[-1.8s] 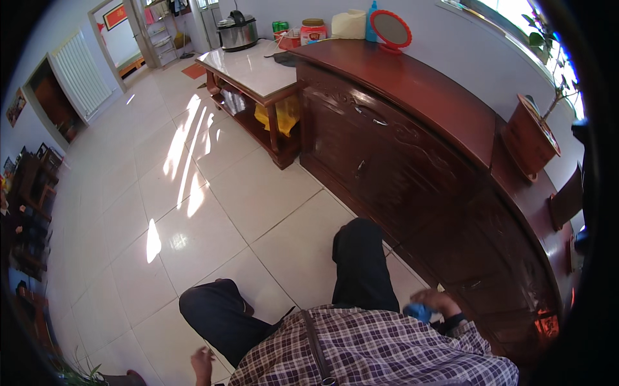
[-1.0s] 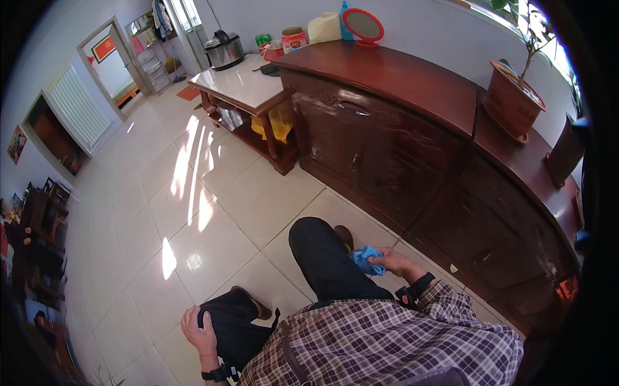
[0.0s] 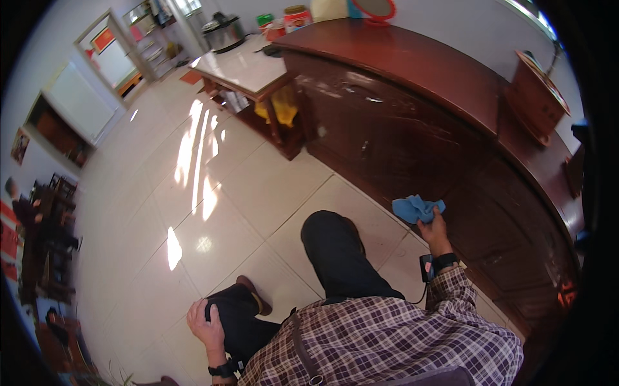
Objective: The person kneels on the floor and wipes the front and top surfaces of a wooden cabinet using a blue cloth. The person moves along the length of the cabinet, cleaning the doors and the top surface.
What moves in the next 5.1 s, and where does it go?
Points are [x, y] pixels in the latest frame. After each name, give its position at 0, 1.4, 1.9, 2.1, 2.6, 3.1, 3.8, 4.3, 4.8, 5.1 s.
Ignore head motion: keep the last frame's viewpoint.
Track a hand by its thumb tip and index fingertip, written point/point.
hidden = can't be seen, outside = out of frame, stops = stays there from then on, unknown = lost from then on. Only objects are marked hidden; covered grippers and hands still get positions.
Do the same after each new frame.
blue cloth: [416, 208] [345, 184] [252, 227] [254, 232] [263, 246] [251, 242] [269, 246] [242, 226] [267, 220] [266, 216]
left hand: [214, 308]/[206, 302] [231, 298]/[225, 287] [253, 233]/[256, 234] [255, 236]/[256, 234] [255, 246]/[261, 246] [238, 239]/[249, 243] [267, 250]/[268, 246] [250, 246]/[248, 234] [269, 253]/[273, 240] [247, 245]/[235, 230]
right hand: [436, 204]/[427, 205] [376, 183]/[364, 181] [263, 219]/[254, 221] [263, 235]/[256, 226] [268, 244]/[262, 231] [267, 241]/[264, 232] [267, 237]/[254, 217] [263, 213]/[256, 236] [271, 210]/[266, 211] [268, 210]/[263, 213]

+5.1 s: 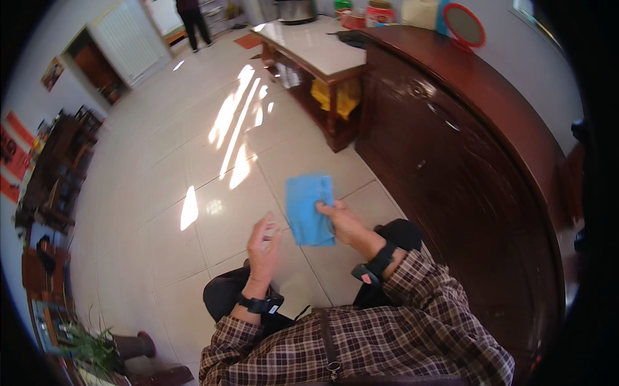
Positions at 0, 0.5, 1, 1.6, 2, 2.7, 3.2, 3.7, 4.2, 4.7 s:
blue cloth: [310, 208] [309, 251] [274, 230] [283, 228] [287, 226] [471, 191] [456, 196] [427, 152] [412, 185] [420, 229]
left hand: [283, 234]/[273, 215] [304, 249]/[293, 222] [263, 226]/[265, 224] [272, 228]/[271, 212] [279, 229]/[266, 215] [202, 285]/[190, 270] [230, 297]/[229, 291] [233, 296]/[232, 291] [230, 300]/[230, 294] [231, 303]/[230, 297]
right hand: [315, 203]/[308, 204] [293, 234]/[292, 241] [299, 216]/[300, 212] [292, 224]/[279, 228] [290, 228]/[284, 224] [471, 203]/[480, 191] [462, 209]/[464, 193] [436, 164]/[437, 155] [418, 187]/[420, 187] [422, 228]/[418, 228]

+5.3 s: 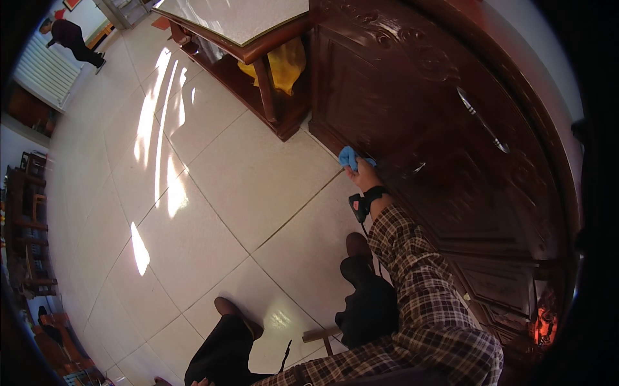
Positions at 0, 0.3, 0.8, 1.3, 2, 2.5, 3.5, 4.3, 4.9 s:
blue cloth: [350, 157] [361, 147] [406, 109] [470, 181] [472, 208] [438, 160] [430, 239] [435, 223] [475, 211]
left hand: outside/[210, 383] outside/[212, 380] [217, 385]/[213, 379] [216, 380]/[212, 374] [212, 375]/[209, 370] [211, 373]/[208, 368] [207, 380]/[203, 373] [215, 384]/[210, 377] [208, 378]/[204, 371]
right hand: [354, 159]/[352, 159] [363, 151]/[362, 148] [419, 115]/[416, 112] [476, 185]/[475, 178] [477, 212]/[477, 207] [443, 162]/[441, 160] [436, 237]/[435, 236] [433, 226]/[434, 225] [483, 219]/[481, 213]

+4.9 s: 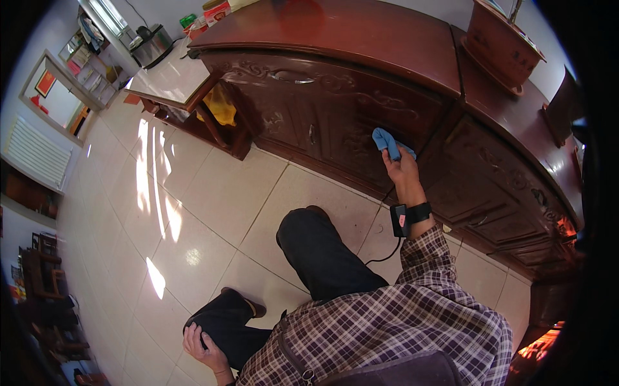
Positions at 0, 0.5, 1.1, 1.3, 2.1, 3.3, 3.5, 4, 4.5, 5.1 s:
blue cloth: [387, 143] [372, 171] [362, 137] [341, 136] [328, 151] [344, 178] [374, 190] [383, 193] [385, 179] [396, 152]
left hand: [203, 335]/[200, 329] [204, 335]/[202, 329] [205, 333]/[202, 327] [206, 333]/[203, 327] [207, 335]/[203, 330] [235, 361]/[226, 354] [235, 359]/[230, 351] [254, 372]/[248, 366] [256, 368]/[252, 363] [257, 353]/[253, 347]
right hand: [398, 145]/[395, 142] [369, 174]/[374, 172] [373, 136]/[370, 134] [350, 134]/[347, 133] [335, 146]/[333, 150] [339, 184]/[346, 181] [370, 197]/[376, 194] [379, 198]/[382, 195] [391, 177]/[388, 177] [404, 151]/[400, 149]

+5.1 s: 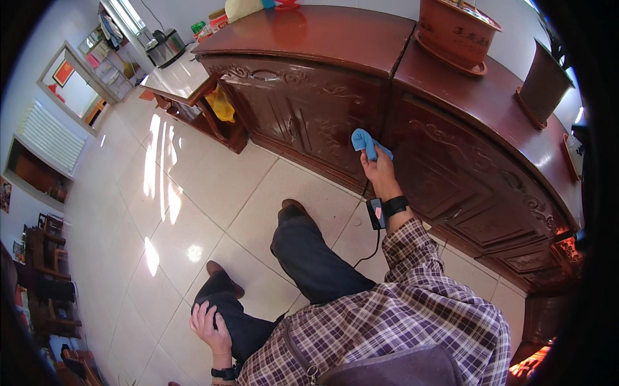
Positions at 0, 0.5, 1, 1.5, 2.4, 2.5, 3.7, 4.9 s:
blue cloth: [368, 144] [392, 166] [412, 161] [414, 156] [397, 166] [398, 162] [411, 168] [387, 173]
left hand: [218, 316]/[216, 309] [219, 303]/[216, 297] [220, 302]/[218, 297] [220, 305]/[218, 299] [216, 305]/[215, 299] [216, 305]/[215, 299] [215, 304]/[215, 298] [209, 314]/[208, 308]
right hand: [375, 143]/[372, 142] [398, 165]/[397, 163] [420, 158]/[418, 159] [425, 156]/[421, 155] [405, 164]/[404, 164] [407, 160]/[405, 160] [418, 163]/[416, 165] [393, 169]/[392, 171]

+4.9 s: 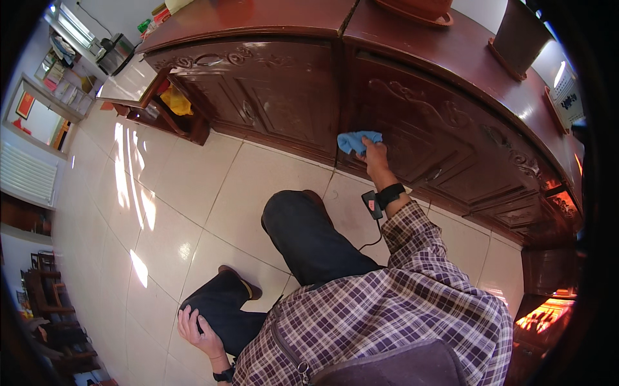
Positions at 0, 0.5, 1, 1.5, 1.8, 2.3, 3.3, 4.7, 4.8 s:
blue cloth: [356, 141] [352, 151] [370, 174] [402, 185] [412, 174] [421, 161] [379, 138] [360, 174] [360, 170]
left hand: [200, 318]/[197, 313] [198, 319]/[196, 314] [198, 318]/[195, 312] [200, 307]/[197, 301] [204, 298]/[201, 292] [203, 300]/[201, 294] unknown
right hand: [362, 135]/[362, 138] [358, 146]/[357, 153] [372, 171]/[374, 173] [407, 181]/[409, 182] [417, 170]/[416, 172] [421, 162]/[427, 156] [386, 133]/[386, 136] [367, 169]/[371, 172] [365, 166]/[368, 168]

